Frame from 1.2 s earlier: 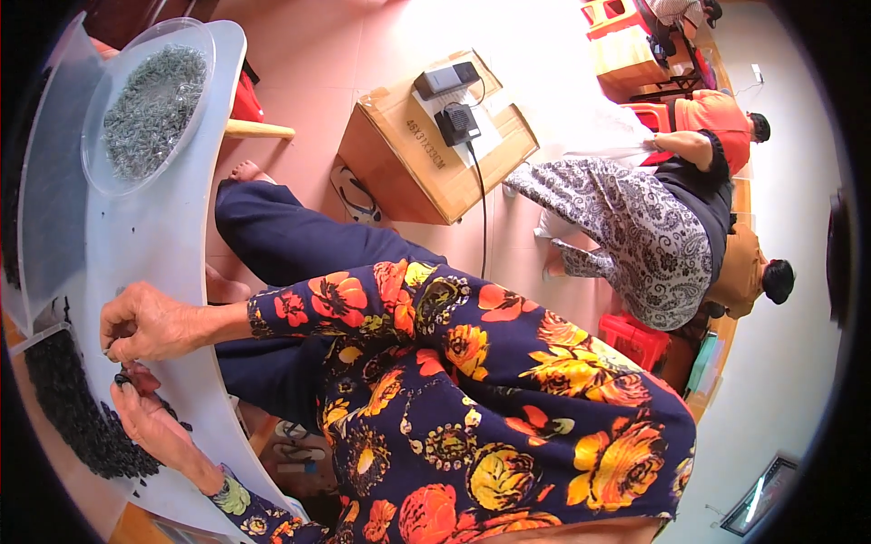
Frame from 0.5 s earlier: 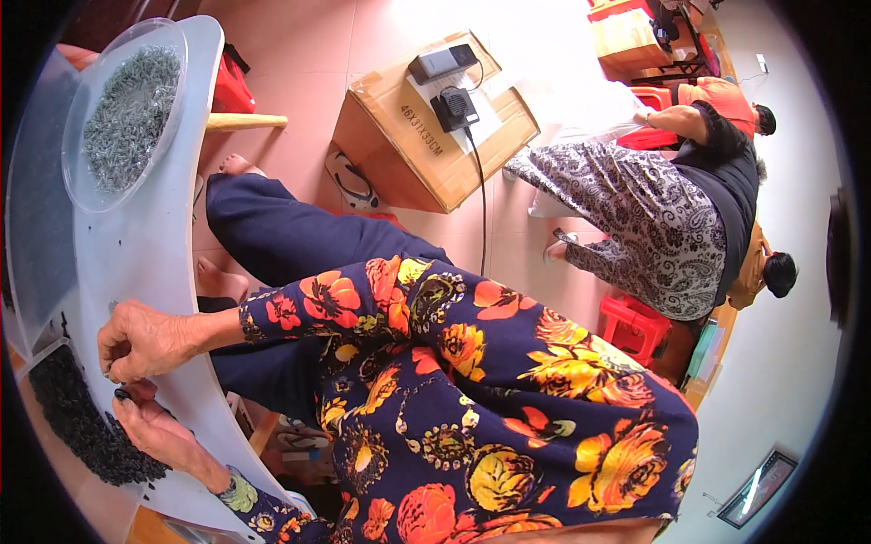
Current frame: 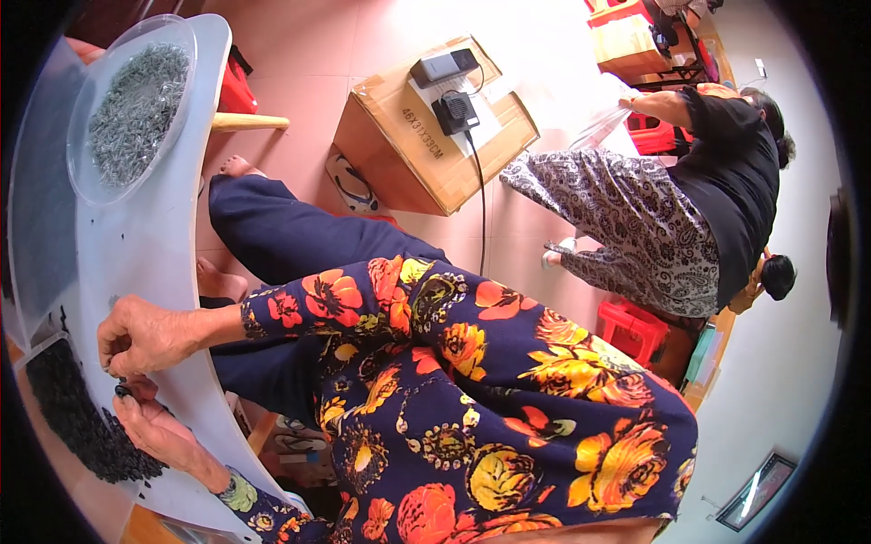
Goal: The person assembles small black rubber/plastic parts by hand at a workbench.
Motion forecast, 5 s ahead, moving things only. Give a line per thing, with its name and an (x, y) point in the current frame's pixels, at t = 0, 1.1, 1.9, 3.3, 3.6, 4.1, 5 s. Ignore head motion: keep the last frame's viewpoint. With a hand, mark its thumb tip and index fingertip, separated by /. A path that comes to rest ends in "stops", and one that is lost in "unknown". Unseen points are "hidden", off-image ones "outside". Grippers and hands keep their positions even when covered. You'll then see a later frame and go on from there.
small black plastic part: (121, 390) (124, 387) (129, 378) (126, 366) (129, 362) (131, 362) (141, 365)
left hand: (125, 398)/(133, 388) (125, 396)/(136, 386) (131, 389)/(143, 382) (124, 380)/(141, 381) (125, 377)/(143, 373) (126, 372)/(144, 369) (131, 377)/(144, 362)
right hand: (119, 371)/(118, 370) (125, 375)/(123, 371) (137, 357)/(129, 356) (139, 363)/(121, 351) (139, 360)/(122, 350) (143, 368)/(123, 355) (158, 377)/(134, 363)

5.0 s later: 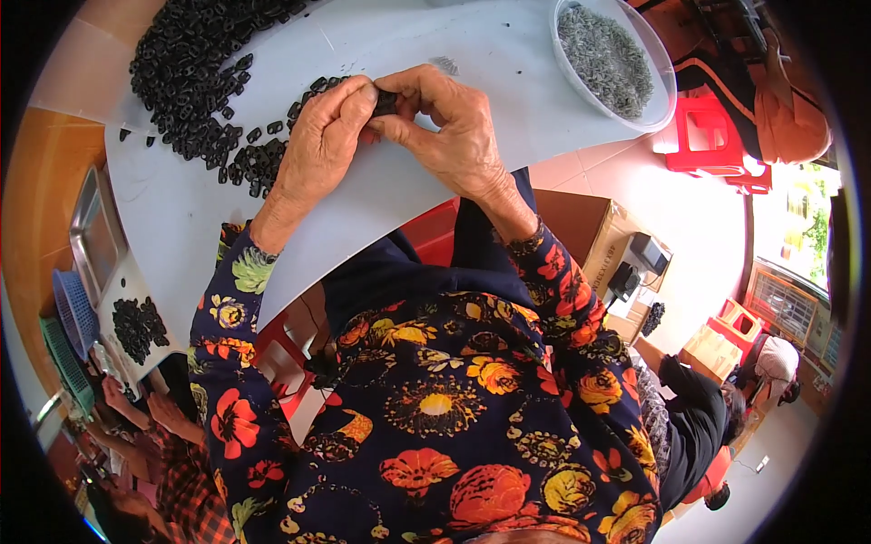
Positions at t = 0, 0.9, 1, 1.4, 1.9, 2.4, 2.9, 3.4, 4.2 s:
small black plastic part: (385, 101) (393, 109) (396, 113) (392, 99) (338, 22) hidden hidden hidden hidden
small black plastic part: (385, 107) (395, 113) (397, 116) (395, 102) (337, 28) hidden hidden hidden hidden
small black plastic part: hidden hidden hidden hidden hidden hidden (326, 75) (380, 79) (375, 109)
left hand: (374, 88)/(374, 102) (380, 97)/(376, 118) (381, 98)/(376, 118) (381, 89)/(376, 105) (323, 6)/(326, 53) outside/(280, 3) (324, 85)/(323, 76) (372, 73)/(379, 80) (359, 91)/(366, 118)
right hand: (376, 126)/(385, 89) (381, 127)/(398, 105) (383, 129)/(398, 105) (386, 117)/(393, 95) (388, 113)/(391, 84) (419, 84)/(409, 73) (426, 85)/(418, 79) (412, 90)/(412, 80) (387, 113)/(383, 98)

